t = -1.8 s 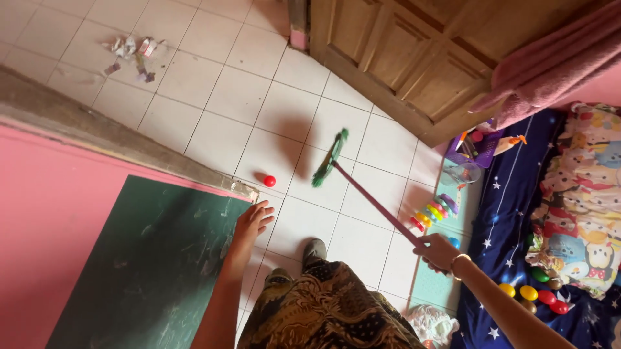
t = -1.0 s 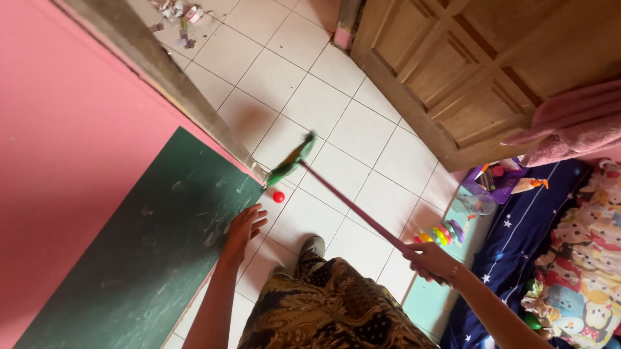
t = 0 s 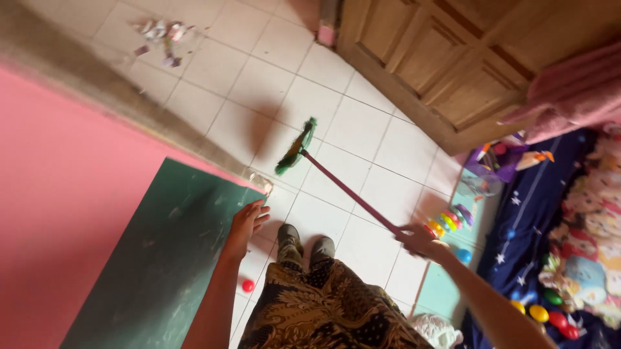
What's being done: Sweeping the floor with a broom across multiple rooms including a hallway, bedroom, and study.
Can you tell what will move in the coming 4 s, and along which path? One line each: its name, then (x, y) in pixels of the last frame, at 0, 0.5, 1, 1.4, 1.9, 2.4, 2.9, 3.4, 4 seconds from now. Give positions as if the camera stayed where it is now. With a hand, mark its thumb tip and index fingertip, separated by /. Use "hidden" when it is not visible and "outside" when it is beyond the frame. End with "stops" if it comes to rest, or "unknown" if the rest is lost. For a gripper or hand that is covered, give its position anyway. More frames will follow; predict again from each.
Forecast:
green broom with pink handle: (338, 182) (382, 248) (293, 135) (435, 185) (336, 142) (427, 154) (359, 148) (264, 61) (318, 47)
left hand: (258, 205)/(263, 201) (275, 174)/(281, 171) (258, 153)/(265, 153) (276, 140)/(281, 141) (281, 142)/(284, 145) (300, 120)/(303, 121) (268, 107)/(272, 110) (222, 76)/(226, 78) (224, 77)/(229, 80)
right hand: (396, 237)/(393, 235) (416, 315)/(415, 314) (328, 200)/(331, 195) (457, 252)/(465, 254) (358, 184)/(362, 185) (478, 224)/(479, 224) (396, 184)/(400, 181) (330, 82)/(329, 81) (360, 58)/(362, 53)

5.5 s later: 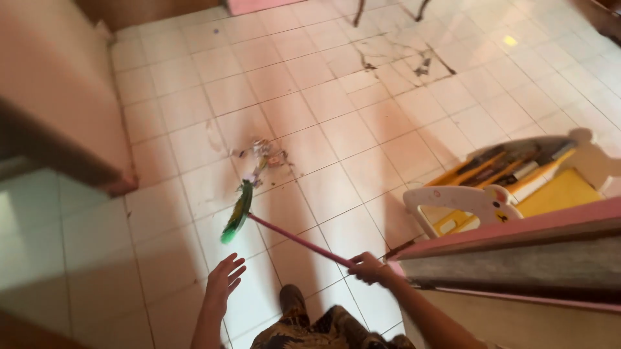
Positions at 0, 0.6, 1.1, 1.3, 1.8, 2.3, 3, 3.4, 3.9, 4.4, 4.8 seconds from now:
green broom with pink handle: (283, 233) (417, 167) (311, 155) (329, 136) (462, 129) (417, 117) (356, 77) (475, 53) (375, 63) (400, 19) (458, 26)
left hand: (230, 261)/(235, 256) (255, 188)/(258, 190) (279, 167)/(281, 171) (295, 142)/(297, 148) (342, 94)/(343, 100) (313, 89)/(314, 96) (332, 46)/(334, 53) (342, 27)/(341, 35) (339, 28)/(337, 37) (333, 39)/(334, 46) (317, 24)/(318, 33)
right hand: (348, 271)/(348, 267) (419, 202)/(419, 198) (348, 172)/(350, 173) (395, 150)/(391, 151) (486, 153)/(489, 157) (432, 141)/(433, 142) (405, 110)/(405, 109) (485, 74)/(489, 75) (400, 77)/(403, 78) (444, 40)/(445, 45) (460, 41)/(467, 43)

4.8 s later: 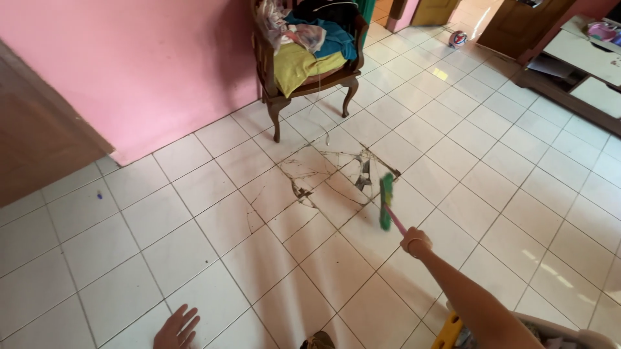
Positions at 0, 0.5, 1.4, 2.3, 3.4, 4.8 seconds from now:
green broom with pink handle: (392, 215) (228, 334) (374, 201) (215, 249) (200, 169) (65, 225)
left hand: (175, 313)/(185, 308) outside outside/(123, 347) (155, 327)/(162, 323) (90, 282)/(103, 282) (57, 309)/(62, 314)
right hand: (401, 241)/(410, 238) (281, 333)/(280, 326) (395, 215)/(404, 223) (252, 252)/(250, 250) (226, 175)/(229, 171) (93, 186)/(98, 180)

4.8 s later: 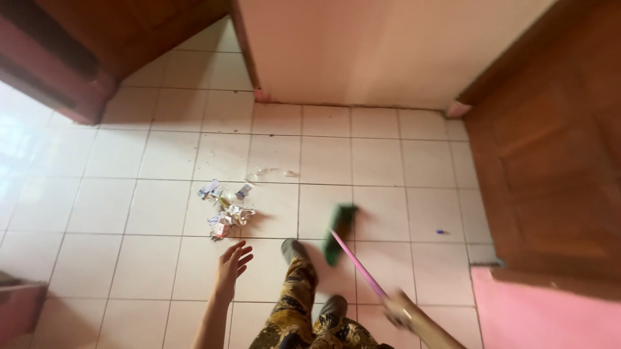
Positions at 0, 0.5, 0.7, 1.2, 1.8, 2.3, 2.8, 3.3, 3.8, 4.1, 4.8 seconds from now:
green broom with pink handle: (352, 258) (308, 149) (373, 147) (435, 142) (269, 97) (253, 150) (234, 194) (204, 122) (202, 224) (195, 269) (162, 90)
pile of paper scraps and wrappers: (225, 207) (225, 207) (225, 207) (225, 207) (225, 207) (225, 207) (225, 207) (166, 126) (148, 126) (148, 126) (124, 91)
clear plastic wrapper: (271, 174) (215, 140) (225, 163) (225, 163) (225, 163) (225, 163) (225, 163) hidden hidden hidden hidden
left hand: (240, 247)/(245, 241) (220, 177)/(226, 173) (216, 173)/(223, 169) (226, 152)/(231, 151) (236, 127)/(237, 129) (211, 191)/(212, 190) (214, 261)/(213, 257) (205, 270)/(205, 264) (201, 278)/(200, 272) (194, 294)/(193, 288) (135, 224)/(138, 222)
right hand: (380, 308)/(385, 317) (362, 193)/(364, 199) (433, 201)/(431, 204) (431, 150)/(436, 152) (313, 111)/(317, 111) (314, 115)/(315, 119) (264, 146)/(266, 143) (240, 102)/(239, 98) (239, 159)/(244, 158) (220, 205)/(225, 204) (191, 60)/(198, 57)

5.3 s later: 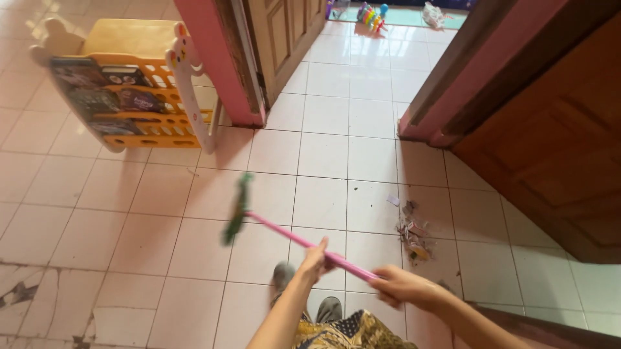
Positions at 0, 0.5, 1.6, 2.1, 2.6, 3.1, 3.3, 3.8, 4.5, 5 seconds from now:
green broom with pink handle: (291, 236) (291, 190) (229, 202) (248, 166) (406, 170) (313, 113) (303, 115) (435, 143) (445, 114) (535, 181)
left hand: (324, 239)/(331, 251) (282, 200)/(286, 202) (221, 199)/(228, 199) (200, 218)/(206, 220) (271, 133)/(276, 136) (299, 117)/(302, 122) (301, 111)/(303, 117) (329, 90)/(330, 98) (442, 61)/(440, 69) (498, 77)/(492, 87)
right hand: (368, 282)/(371, 290) (309, 213)/(305, 214) (269, 214)/(267, 218) (274, 177)/(278, 176) (417, 195)/(418, 197) (339, 142)/(340, 144) (311, 135)/(315, 139) (441, 162)/(447, 164) (449, 137)/(446, 139) (520, 194)/(517, 198)

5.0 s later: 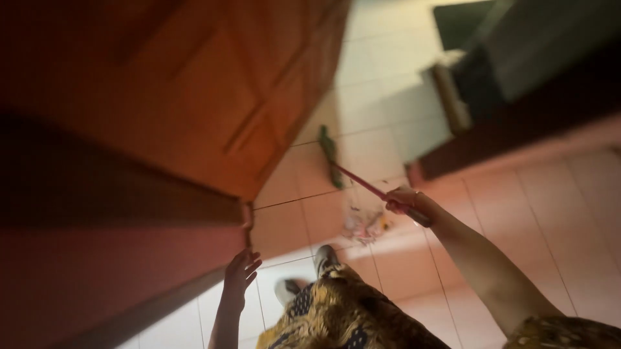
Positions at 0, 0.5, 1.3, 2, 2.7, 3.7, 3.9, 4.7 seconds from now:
green broom with pink handle: (357, 179) (433, 297) (362, 183) (430, 290) (448, 208) (414, 149) (416, 193) (395, 58)
pile of paper scraps and wrappers: (365, 224) (365, 224) (365, 156) (363, 124) (363, 124) (363, 124) (363, 124) (350, 50)
left hand: (244, 254)/(250, 248) (319, 186)/(323, 187) (277, 175)/(281, 177) (282, 62)/(286, 50) (257, 49)/(259, 33) (272, 37)/(270, 17) (274, 41)/(273, 19) (272, 39)/(266, 23)
right hand: (382, 198)/(390, 202) outside (350, 214)/(351, 218) (415, 295)/(417, 300) (477, 263)/(470, 262) (429, 191)/(428, 201) (430, 224)/(430, 233) (408, 100)/(414, 107)

